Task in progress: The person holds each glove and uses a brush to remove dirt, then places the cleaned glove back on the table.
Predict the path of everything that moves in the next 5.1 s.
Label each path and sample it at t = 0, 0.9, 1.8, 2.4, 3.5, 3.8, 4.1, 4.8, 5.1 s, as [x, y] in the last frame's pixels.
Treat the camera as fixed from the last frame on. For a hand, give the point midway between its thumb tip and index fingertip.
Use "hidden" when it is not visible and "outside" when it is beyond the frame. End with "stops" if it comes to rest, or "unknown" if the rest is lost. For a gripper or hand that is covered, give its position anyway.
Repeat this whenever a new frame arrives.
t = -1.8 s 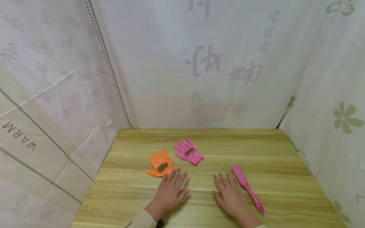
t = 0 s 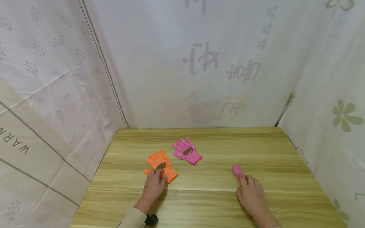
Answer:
left hand: [171, 173] [164, 172] [163, 171] [163, 174] [161, 170] [162, 169] [160, 169] [155, 166] [155, 167]
right hand: [244, 181] [252, 184] [253, 188] stops

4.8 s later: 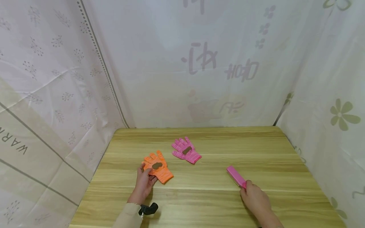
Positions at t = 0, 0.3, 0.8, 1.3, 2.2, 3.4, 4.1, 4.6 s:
orange knit glove: [157, 166] [157, 166] [158, 165] [160, 167] [161, 169] [171, 166] [174, 167] [177, 168]
pink long-handled brush: [244, 184] [244, 185] [243, 184] [243, 185] [240, 183] [230, 180] [224, 180] [220, 177]
left hand: [154, 166] [154, 166] [156, 167] [161, 166] [164, 166] [173, 163] [176, 164] [178, 164]
right hand: [250, 188] [249, 187] [250, 188] [249, 188] [247, 185] [235, 180] [229, 180] [224, 177]

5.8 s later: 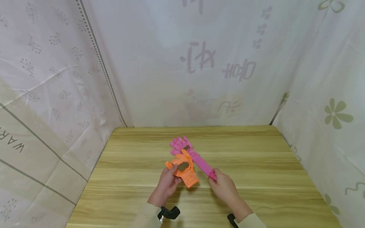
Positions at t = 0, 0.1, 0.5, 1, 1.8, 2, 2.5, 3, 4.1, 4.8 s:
orange knit glove: [183, 167] [184, 167] [185, 167] [186, 166] [190, 168] [190, 168] [190, 168] [189, 168] [184, 163] [182, 162]
pink long-handled brush: [211, 174] [210, 174] [209, 173] [206, 171] [200, 170] [198, 171] [196, 170] [196, 172] [200, 173] [204, 171]
left hand: [184, 163] [184, 163] [186, 162] [188, 162] [194, 162] [196, 163] [196, 164] [194, 164] [186, 159] [184, 157]
right hand: [215, 175] [215, 175] [214, 174] [210, 173] [203, 173] [201, 172] [199, 172] [200, 172] [204, 171] [208, 173]

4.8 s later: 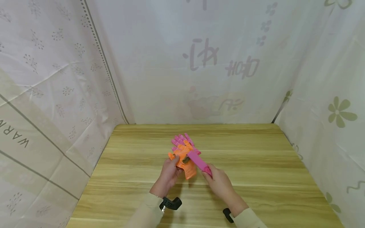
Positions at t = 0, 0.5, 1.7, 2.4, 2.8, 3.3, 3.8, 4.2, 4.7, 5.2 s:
orange knit glove: [184, 159] [185, 160] [191, 165] [189, 164] [188, 163] [187, 162] [185, 159] [186, 160] [190, 162] [189, 164]
pink long-handled brush: [206, 168] [205, 167] [199, 168] [200, 169] [202, 169] [204, 169] [206, 166] [202, 166] stops
left hand: [186, 155] [187, 155] [197, 160] [194, 159] [191, 156] [190, 156] [186, 152] [192, 154] [197, 156] [194, 156]
right hand: [209, 170] [207, 168] [202, 170] [202, 172] [204, 171] [205, 170] [208, 168] [204, 165] [200, 168] [203, 169]

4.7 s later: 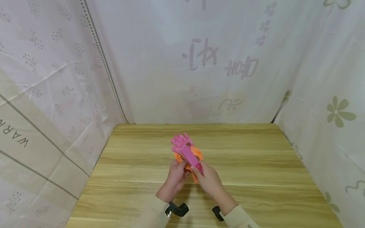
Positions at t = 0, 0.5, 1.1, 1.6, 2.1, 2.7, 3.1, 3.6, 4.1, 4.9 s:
pink long-handled brush: [197, 165] [199, 166] [201, 167] [206, 166] [205, 167] [204, 166] [201, 166] [200, 167] [201, 168] [204, 168]
left hand: [196, 156] [193, 156] [192, 156] [188, 156] [188, 155] [189, 155] [191, 155] [192, 155] [191, 157] [188, 156]
right hand: [199, 168] [202, 169] [203, 169] [208, 169] [207, 169] [206, 168] [203, 167] [202, 168] [204, 169] [205, 169]

